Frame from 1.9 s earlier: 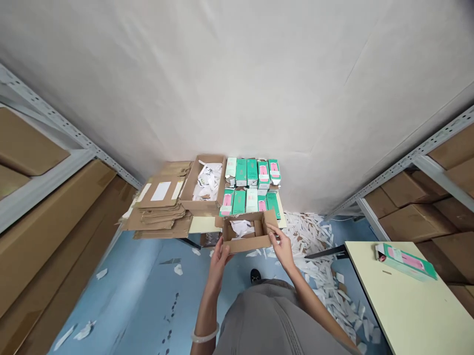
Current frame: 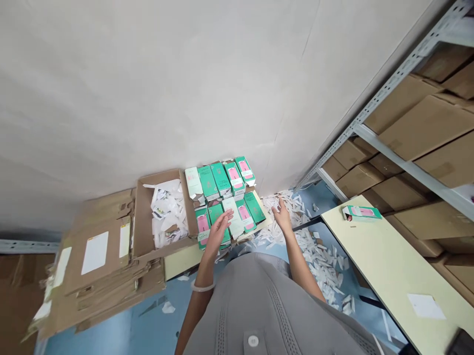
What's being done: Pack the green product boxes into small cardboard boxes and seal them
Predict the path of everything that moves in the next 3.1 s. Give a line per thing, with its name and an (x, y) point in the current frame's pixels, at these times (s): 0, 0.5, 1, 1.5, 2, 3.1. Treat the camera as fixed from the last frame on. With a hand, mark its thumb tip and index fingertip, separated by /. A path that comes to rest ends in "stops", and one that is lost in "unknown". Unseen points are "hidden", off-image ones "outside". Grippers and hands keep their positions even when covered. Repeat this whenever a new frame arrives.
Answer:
foldable cardboard box with white labels: (97, 245) (97, 245) (97, 245) (97, 245) (97, 247) (99, 225)
left hand: (229, 217)/(232, 211) (217, 225)/(219, 219) (191, 239)/(193, 232) (135, 275)/(136, 270) (105, 267)/(107, 268) (78, 288)/(76, 280)
right hand: (273, 208)/(278, 198) (270, 205)/(274, 198) (218, 195)/(218, 183) (178, 244)/(170, 230) (182, 251)/(173, 243) (193, 229)/(190, 217)

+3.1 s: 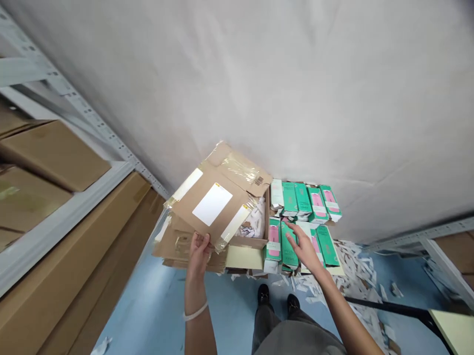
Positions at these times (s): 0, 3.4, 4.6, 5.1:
foldable cardboard box with white labels: (218, 197) outside outside outside
left hand: (209, 235)/(204, 229) outside outside outside
right hand: (287, 235)/(284, 223) outside outside outside

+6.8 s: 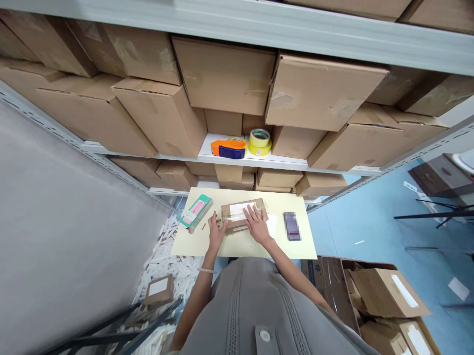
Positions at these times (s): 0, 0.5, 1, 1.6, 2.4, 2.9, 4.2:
orange and blue tape dispenser: (229, 149) (229, 149) (229, 149) (225, 149) (253, 205) (252, 206) (237, 209)
left hand: (226, 220)/(215, 210) (246, 225)/(246, 211) (233, 224)/(245, 210) (235, 224)/(244, 213) (236, 226)/(243, 215) (234, 205)/(239, 205) (219, 209)/(216, 202)
right hand: (247, 221)/(243, 209) (248, 222)/(243, 210) (238, 174)/(235, 165) (224, 149)/(231, 146) (255, 190)/(261, 203) (257, 192)/(259, 205) (240, 197)/(246, 205)

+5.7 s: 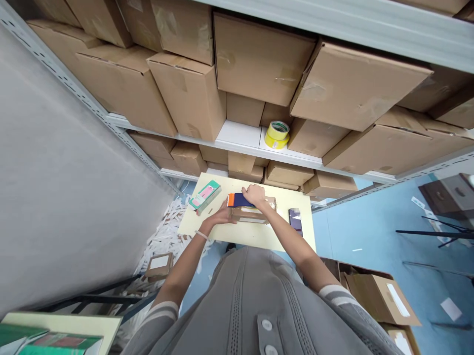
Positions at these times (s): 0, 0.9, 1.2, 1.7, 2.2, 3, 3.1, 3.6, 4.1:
orange and blue tape dispenser: (241, 200) (251, 201) (274, 202) (302, 209) (289, 207) (276, 212) (276, 212) (281, 210) (287, 208)
left hand: (236, 224)/(239, 205) (240, 217)/(243, 194) (234, 216)/(237, 194) (235, 216)/(238, 194) (236, 217)/(239, 194) (232, 223)/(233, 202) stops
right hand: (243, 189)/(249, 194) (251, 189)/(257, 195) (275, 191)/(281, 200) (303, 199)/(308, 207) (288, 198)/(293, 202) (273, 202)/(275, 203) (275, 203)/(278, 204) unknown

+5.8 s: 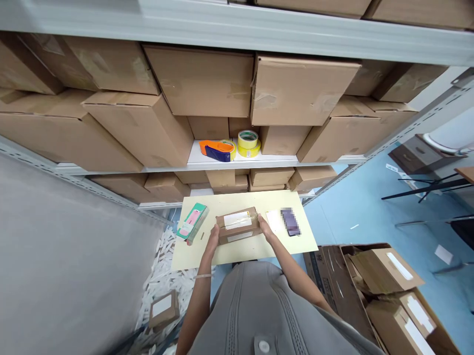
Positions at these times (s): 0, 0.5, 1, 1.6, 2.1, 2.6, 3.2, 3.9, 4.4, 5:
foldable cardboard box with white labels: (238, 225) (237, 209) (239, 210) (239, 208) (240, 217) (228, 220) outside hidden hidden hidden
left hand: (217, 224)/(221, 223) (202, 216)/(214, 212) (202, 222)/(207, 225) (206, 225)/(205, 215) (200, 224)/(212, 220) (186, 239)/(199, 230) outside unknown
right hand: (260, 212)/(255, 216) (273, 203)/(260, 204) (279, 208)/(276, 216) (270, 215)/(272, 208) (269, 215)/(270, 214) (255, 212)/(251, 209) (197, 296)/(184, 296) outside unknown

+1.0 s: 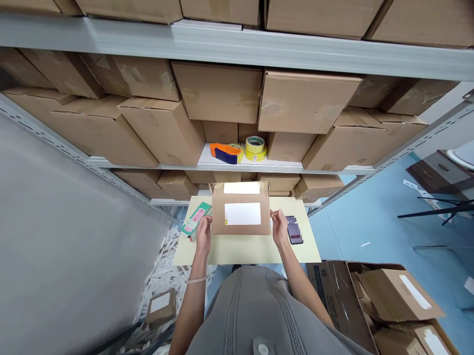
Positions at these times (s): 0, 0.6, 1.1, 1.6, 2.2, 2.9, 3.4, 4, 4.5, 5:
foldable cardboard box with white labels: (241, 209) (241, 208) (242, 217) (230, 219) outside hidden hidden hidden hidden hidden
left hand: (205, 218)/(210, 221) (209, 221)/(209, 212) (203, 220)/(216, 218) (190, 232)/(202, 225) outside unknown
right hand: (280, 211)/(277, 218) (271, 218)/(274, 211) (271, 218)/(272, 218) (257, 213)/(254, 210) (194, 286)/(182, 285) outside unknown

